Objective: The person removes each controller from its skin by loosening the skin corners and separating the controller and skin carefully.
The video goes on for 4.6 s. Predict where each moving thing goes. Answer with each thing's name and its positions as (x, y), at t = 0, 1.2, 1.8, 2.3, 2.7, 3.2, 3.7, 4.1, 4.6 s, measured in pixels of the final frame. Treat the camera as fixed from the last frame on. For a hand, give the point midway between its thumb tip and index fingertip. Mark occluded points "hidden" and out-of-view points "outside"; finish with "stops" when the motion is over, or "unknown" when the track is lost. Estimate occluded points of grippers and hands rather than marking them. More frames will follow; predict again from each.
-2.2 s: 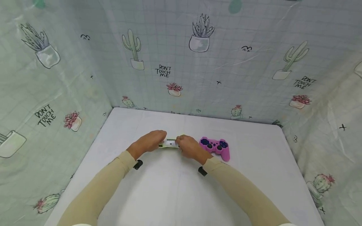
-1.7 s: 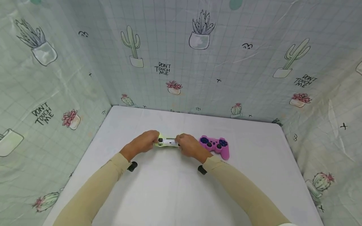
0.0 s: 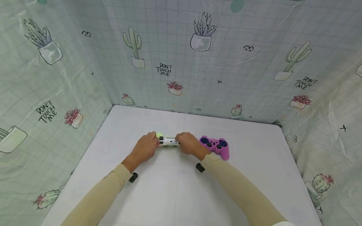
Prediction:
left hand: (156, 144) (152, 145) (154, 146) (160, 142) (161, 139) (161, 138) stops

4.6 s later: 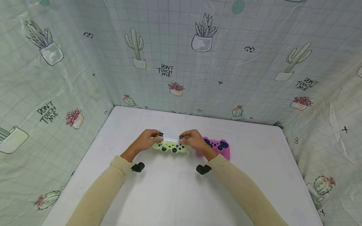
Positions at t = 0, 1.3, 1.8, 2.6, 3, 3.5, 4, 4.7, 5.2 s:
light green silicone controller skin: (170, 147) (169, 146) (169, 145) (168, 140) (168, 141) (167, 142) (167, 144) (166, 147) (165, 147)
left hand: (161, 137) (160, 135) (159, 134) (161, 137) (160, 139) (159, 140) (159, 141) (158, 144) (158, 145)

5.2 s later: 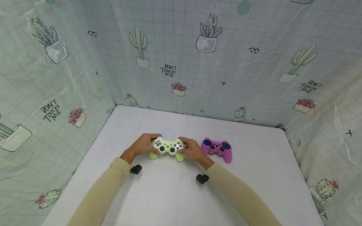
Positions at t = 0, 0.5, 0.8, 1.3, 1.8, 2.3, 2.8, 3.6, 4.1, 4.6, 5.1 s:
right hand: (177, 145) (177, 145) (177, 145) (178, 145) (178, 146) (178, 145) (178, 146) (180, 144) (180, 145) (180, 148) (179, 153)

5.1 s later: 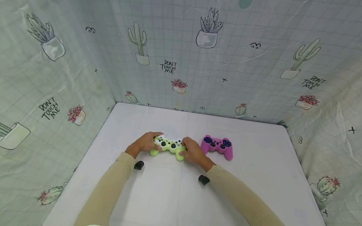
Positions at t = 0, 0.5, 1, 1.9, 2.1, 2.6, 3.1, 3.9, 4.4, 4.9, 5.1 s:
light green silicone controller skin: (168, 146) (168, 147) (168, 147) (167, 148) (167, 148) (167, 147) (166, 148) (166, 148) (160, 148) (167, 147) (168, 148)
right hand: (180, 150) (178, 150) (171, 144) (170, 145) (170, 148) (170, 147) (164, 143) (164, 145) (165, 148) (169, 141) (176, 146)

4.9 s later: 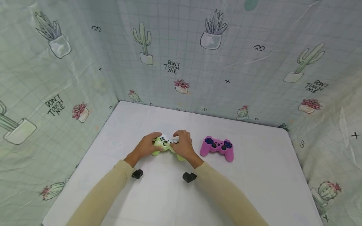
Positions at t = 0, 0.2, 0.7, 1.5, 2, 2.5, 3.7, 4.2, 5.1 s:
left hand: (161, 141) (160, 142) (158, 146) stops
right hand: (170, 141) (178, 146) (178, 151) stops

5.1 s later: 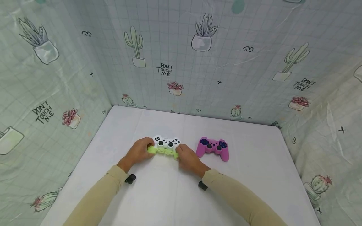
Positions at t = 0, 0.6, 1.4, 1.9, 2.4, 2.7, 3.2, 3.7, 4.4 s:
left hand: (152, 150) (151, 149) (151, 151) (149, 153) (148, 153) (150, 152) (157, 145) (157, 138) (153, 138)
right hand: (176, 156) (176, 157) (174, 157) (171, 161) (167, 160) (168, 159) (173, 143) (174, 141) (177, 144)

